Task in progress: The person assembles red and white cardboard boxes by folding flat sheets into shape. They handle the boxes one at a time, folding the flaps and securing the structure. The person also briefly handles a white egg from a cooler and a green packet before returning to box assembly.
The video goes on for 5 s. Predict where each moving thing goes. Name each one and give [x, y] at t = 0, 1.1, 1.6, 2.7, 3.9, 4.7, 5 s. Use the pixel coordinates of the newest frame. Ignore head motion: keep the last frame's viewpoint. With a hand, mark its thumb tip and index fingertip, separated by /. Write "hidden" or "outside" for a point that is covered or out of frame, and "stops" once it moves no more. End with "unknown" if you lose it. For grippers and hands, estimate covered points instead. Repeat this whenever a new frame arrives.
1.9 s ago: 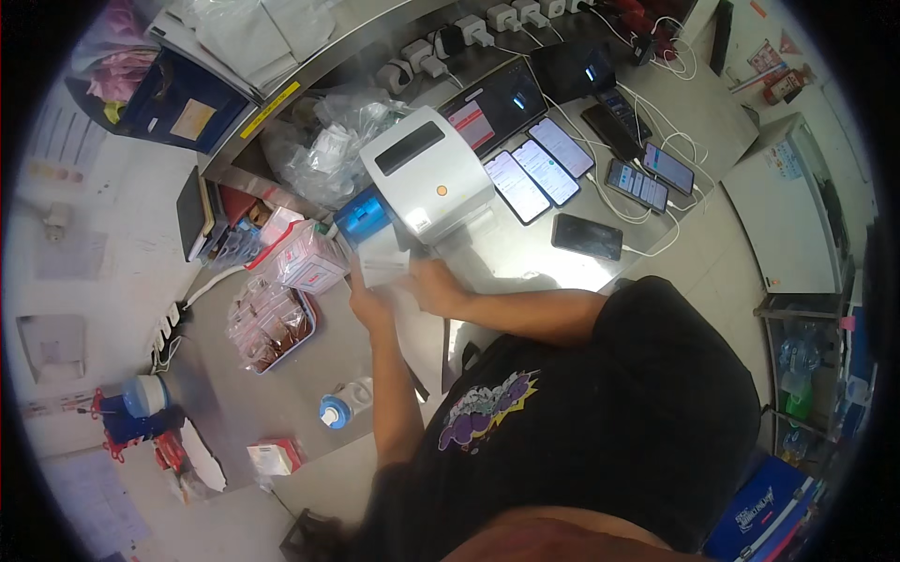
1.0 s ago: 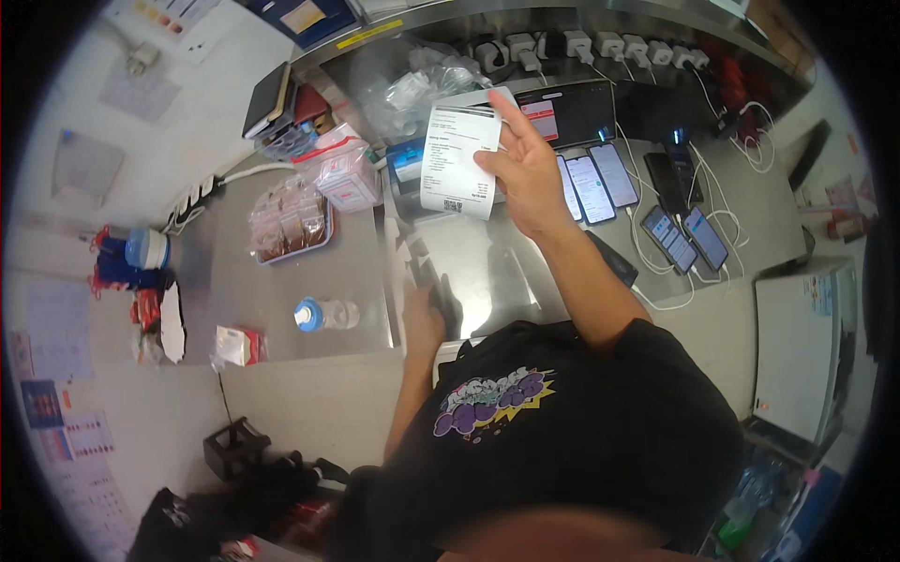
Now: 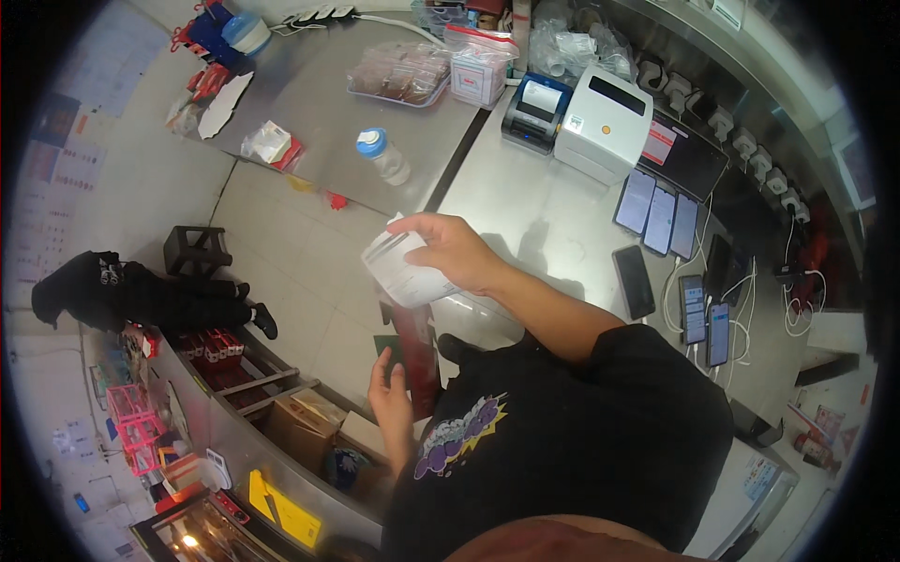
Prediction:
white printed receipt: [406, 267] [292, 326] [278, 464] outside outside stops
red, green and white cardboard box: [411, 351] [347, 361] [364, 438] outside outside [315, 527] [356, 468]
left hand: [395, 368]/[388, 350] [311, 363]/[319, 358] [362, 452]/[351, 449] [374, 556]/outside outside [383, 561]/[378, 559] outside
right hand: [408, 260]/[389, 234] [271, 295]/[262, 285] [254, 471]/[244, 477] outside [348, 560]/outside [308, 486]/[308, 485] [326, 438]/[326, 437]

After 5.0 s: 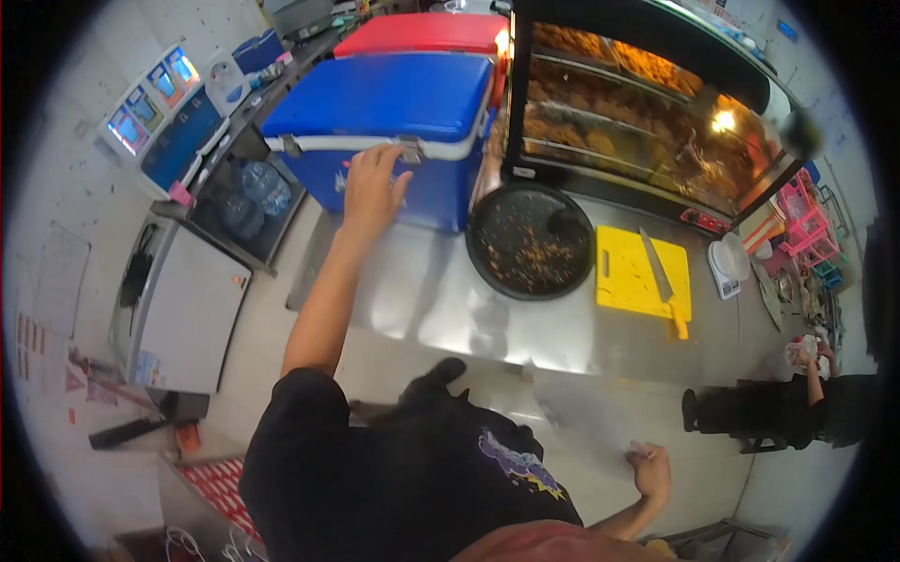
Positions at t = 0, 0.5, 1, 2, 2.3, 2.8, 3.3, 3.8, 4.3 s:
red, green and white cardboard box: [588, 414] [531, 468] hidden hidden [512, 478] [498, 473] [496, 479] [462, 490] [473, 473]
blue cooler lid with white underside: [380, 98] [370, 76] [399, 28] [406, 42] [406, 42] [406, 42] [428, 14] [408, 24] [425, 59]
white egg-like wrapped ball: hidden hidden [376, 124] [376, 124] [378, 128] [391, 111] outside outside hidden
left hand: [408, 177]/[403, 152] [414, 91]/[404, 71] outside [396, 79]/[392, 81] [384, 132]/[378, 119] [388, 125]/[396, 104] outside outside [447, 70]/[448, 57]
right hand: [627, 456]/[626, 447] [529, 507]/[532, 502] [492, 507]/[496, 503] [481, 510]/[487, 507] [489, 502]/[494, 499] [480, 495]/[486, 492] [461, 501]/[470, 502] [439, 508]/[438, 509] [454, 494]/[460, 491]

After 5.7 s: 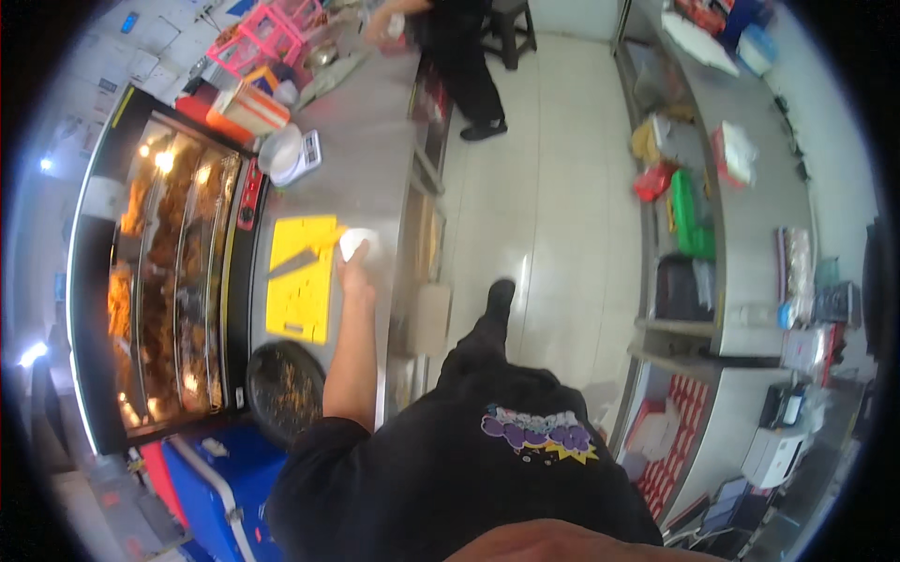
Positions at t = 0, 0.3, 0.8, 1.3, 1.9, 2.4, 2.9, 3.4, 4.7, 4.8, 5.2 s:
red, green and white cardboard box: [602, 405] [616, 341] [599, 243] [568, 148] [703, 197] [763, 259] [733, 214] [718, 176] [646, 50] [643, 37] outside
white egg-like wrapped ball: [359, 246] [363, 163] [358, 144] [371, 130] hidden hidden hidden hidden hidden hidden hidden
left hand: [365, 240]/[356, 240] [375, 165]/[361, 174] [378, 163]/[354, 164] [543, 152]/[550, 153] [696, 173]/[697, 183] [752, 255]/[757, 256] [728, 204]/[731, 210] [693, 191]/[703, 184] [636, 68]/[646, 48] [635, 56]/[643, 32] [603, 4]/outside
right hand: [582, 425]/[583, 424] [615, 383]/[616, 381] [612, 262]/[615, 250] [537, 192]/[541, 176] [695, 247]/[724, 218] [749, 286]/[765, 286] [709, 256]/[719, 245] [738, 200]/[740, 185] [656, 51]/[663, 46] [652, 43]/[653, 37] [679, 34]/[671, 36]

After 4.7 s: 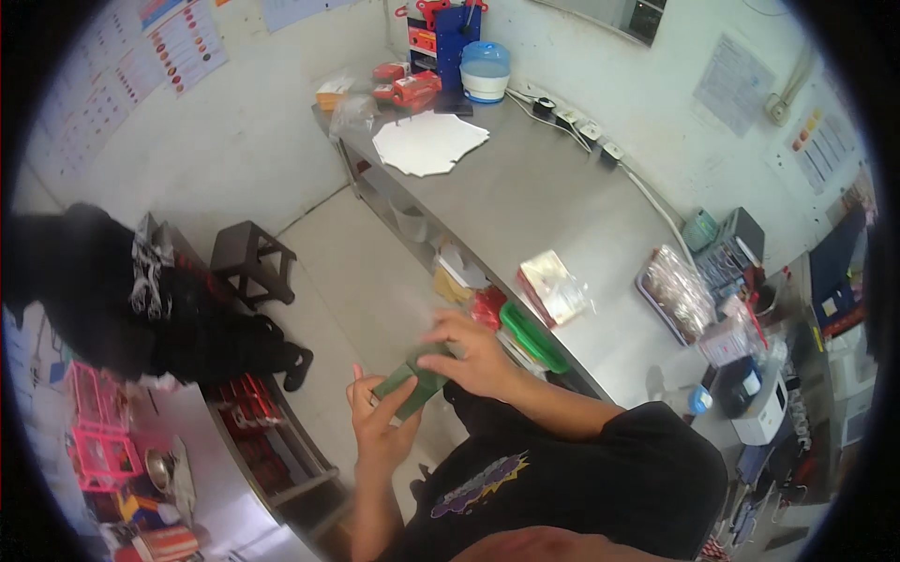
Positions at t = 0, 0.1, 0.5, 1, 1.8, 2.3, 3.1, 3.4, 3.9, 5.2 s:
red, green and white cardboard box: [415, 372] [394, 335] [330, 225] [356, 181] [333, 56] [367, 36] [366, 68] [390, 77] [398, 99] [396, 123]
left hand: [421, 406]/[415, 382] [405, 371]/[391, 336] [314, 270]/[299, 241] [306, 189]/[308, 173] [319, 67]/[326, 69] [343, 45]/[354, 46] [372, 72]/[379, 75] [388, 85]/[397, 92] [405, 98]/[409, 109] [391, 122]/[398, 132]
right hand: [425, 363]/[426, 336] [410, 337]/[403, 312] [413, 193]/[405, 198] [378, 172]/[376, 175] [327, 83]/[324, 69] [343, 68]/[344, 41] [367, 69]/[379, 56] [377, 92]/[389, 77] [367, 114]/[373, 108] [375, 130]/[377, 130]

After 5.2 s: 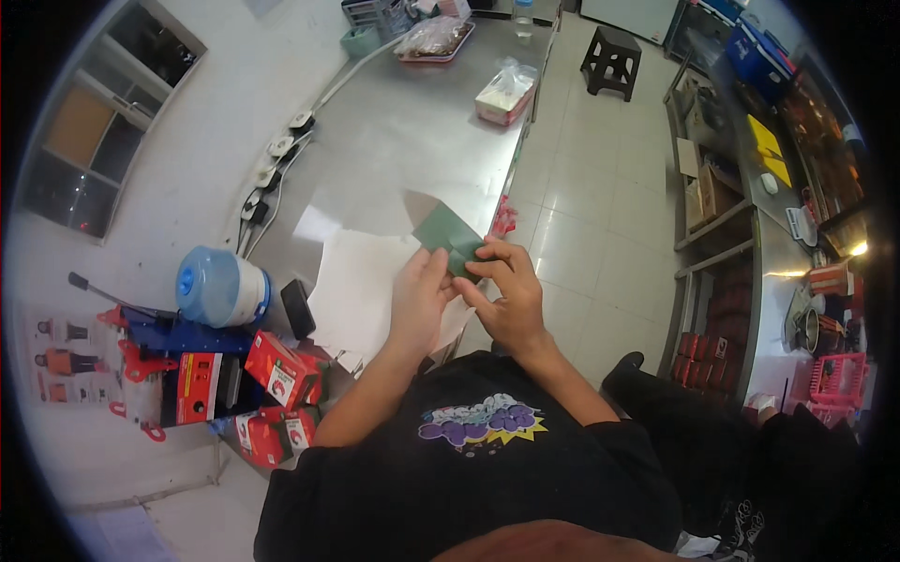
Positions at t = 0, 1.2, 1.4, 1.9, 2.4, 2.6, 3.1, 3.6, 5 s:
red, green and white cardboard box: [447, 246] [454, 263] [438, 243] [447, 244] [457, 262] [457, 259] [454, 251] [489, 245] [502, 240]
left hand: [448, 256]/[458, 243] [439, 287]/[420, 267] [432, 283]/[417, 267] [441, 276]/[421, 263] [435, 295]/[437, 280] [442, 291]/[433, 276] [450, 289]/[440, 277] [473, 297]/[448, 268] [496, 304]/[465, 266]
right hand: [467, 285]/[475, 269] [457, 306]/[465, 294] [457, 287]/[464, 267] [464, 300]/[462, 255] [504, 261]/[519, 230] [503, 254]/[497, 241] [499, 258]/[480, 257] [524, 251]/[491, 250] [539, 242]/[512, 244]

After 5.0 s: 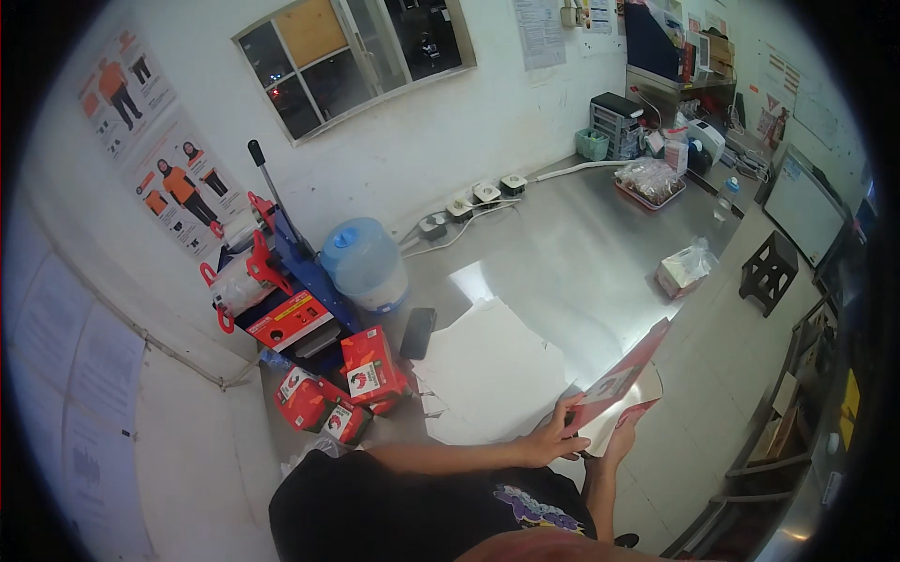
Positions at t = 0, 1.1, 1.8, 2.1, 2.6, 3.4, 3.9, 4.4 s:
red, green and white cardboard box: [619, 393] [608, 397] [609, 392] [597, 384] [586, 413] [565, 424] [556, 442] [560, 419]
left hand: [586, 440]/[580, 397] [583, 430]/[571, 389] [582, 426]/[569, 384] [570, 412]/[558, 382] [548, 412]/[549, 398] [541, 385]/[547, 380] [541, 394]/[549, 395] [520, 388]/[539, 384]
right hand: [642, 410]/[620, 400] [636, 415]/[615, 402] [626, 407]/[604, 399] [624, 408]/[605, 403] [634, 410]/[642, 402] [616, 412]/[602, 404] [594, 420]/[588, 415] [599, 416]/[606, 405]

